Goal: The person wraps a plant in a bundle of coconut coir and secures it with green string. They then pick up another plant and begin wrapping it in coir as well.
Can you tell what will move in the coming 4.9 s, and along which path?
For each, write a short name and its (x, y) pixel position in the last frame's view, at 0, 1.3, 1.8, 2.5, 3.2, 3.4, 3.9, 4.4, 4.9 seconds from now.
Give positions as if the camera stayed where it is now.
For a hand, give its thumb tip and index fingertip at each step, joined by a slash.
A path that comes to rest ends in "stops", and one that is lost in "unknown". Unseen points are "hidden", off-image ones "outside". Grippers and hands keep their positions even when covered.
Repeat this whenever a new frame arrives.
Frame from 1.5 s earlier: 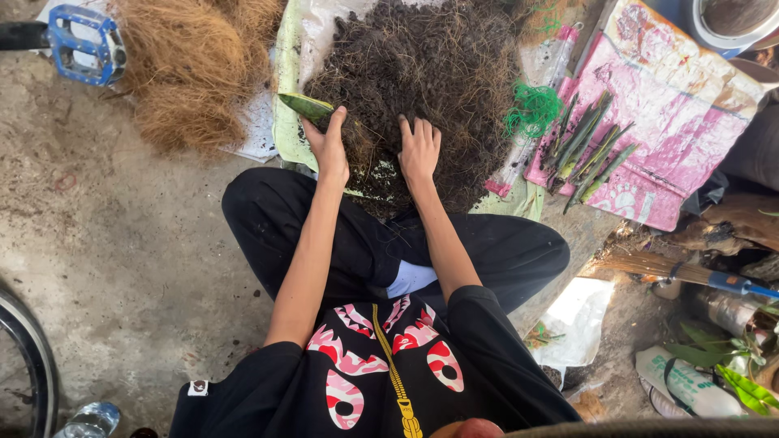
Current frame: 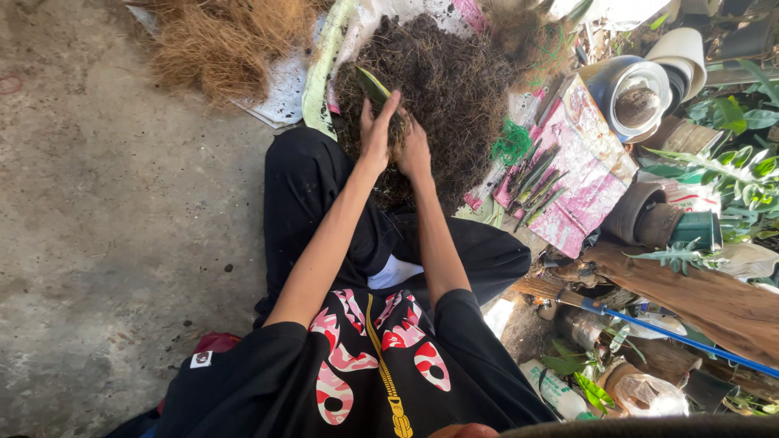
snake plant cutting with soil and coir root ball: (383, 101) (401, 158) (450, 130) (465, 142) (467, 182) (459, 177) (427, 155) (363, 143) (372, 149)
left hand: (395, 98)/(391, 95) (424, 167)/(410, 154) (474, 143)/(445, 117) (488, 161)/(469, 131) (499, 188)/(486, 183) (487, 185)/(476, 181) (456, 177)/(433, 134) (378, 146)/(358, 128) (385, 147)/(371, 137)
right hand: (398, 133)/(408, 108) (478, 163)/(479, 152) (488, 178)/(492, 161) (497, 172)/(471, 144) (481, 169)/(455, 154) (471, 170)/(443, 158) (450, 163)/(420, 152) (401, 151)/(443, 127) (393, 128)/(411, 102)

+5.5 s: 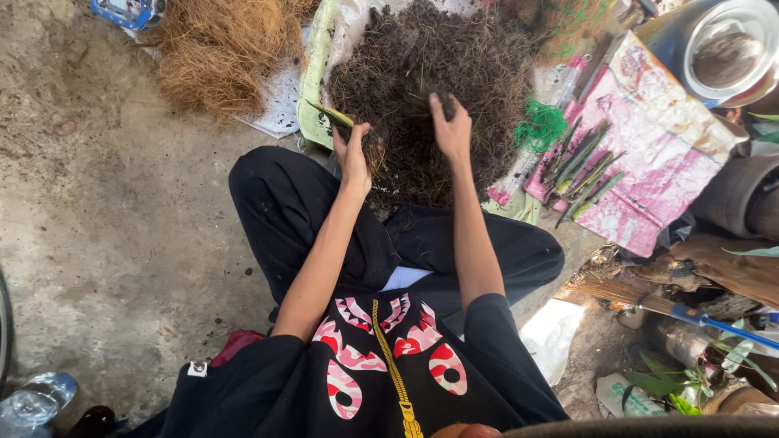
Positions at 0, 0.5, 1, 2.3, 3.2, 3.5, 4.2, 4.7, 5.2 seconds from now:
left hand: (364, 127)/(337, 121) (367, 124)/(339, 123) (375, 123)/(341, 122) (381, 126)/(348, 123) (379, 128)/(345, 127) (379, 129)/(344, 125) (379, 130)/(343, 125) (374, 135)/(342, 127) (372, 135)/(337, 130)
right hand: (433, 100)/(440, 98) (454, 107)/(465, 92) (449, 107)/(456, 99) (453, 126)/(453, 100) (420, 148)/(427, 120) (444, 137)/(444, 130) (466, 136)/(460, 127) (467, 124)/(490, 90) (417, 155)/(417, 130)

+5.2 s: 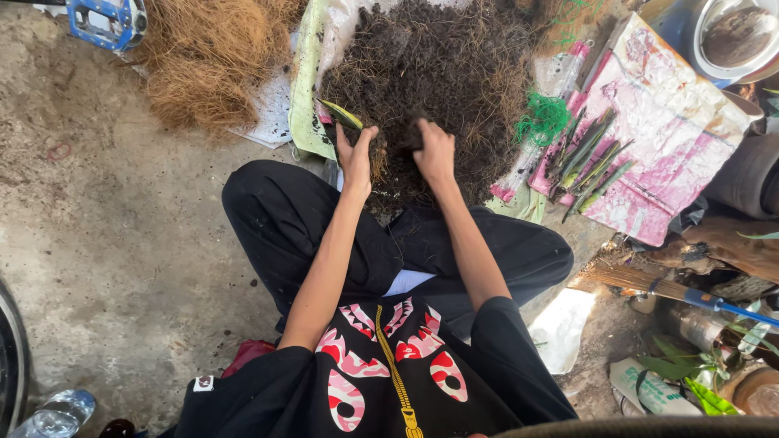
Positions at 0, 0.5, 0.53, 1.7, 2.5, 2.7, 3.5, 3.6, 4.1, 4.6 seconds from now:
snake plant cutting with soil and coir root ball: (355, 129) (354, 131) (354, 131) (377, 127) (423, 139) (431, 158) (408, 145) (402, 147) (429, 159) (430, 167)
left hand: (373, 130)/(338, 125) (372, 132)/(350, 118) (371, 132)/(351, 118) (375, 111)/(380, 111) (448, 152)/(417, 117) (465, 162)/(441, 152) (437, 151)/(404, 119) (424, 143)/(399, 119) (440, 169)/(442, 138) (443, 175)/(452, 156)
right hand: (422, 148)/(420, 122) (426, 135)/(425, 102) (414, 134)/(416, 101) (429, 136)/(426, 122) (479, 152)/(451, 131) (473, 143)/(435, 120) (472, 163)/(461, 126) (471, 158)/(448, 127) (471, 143)/(447, 135) (472, 149)/(450, 142)

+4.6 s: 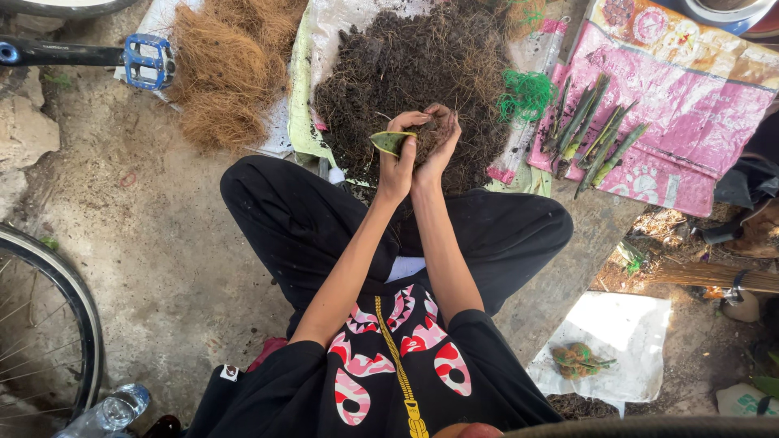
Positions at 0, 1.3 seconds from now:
right hand: (456, 118)/(433, 116) (438, 113)/(417, 109)

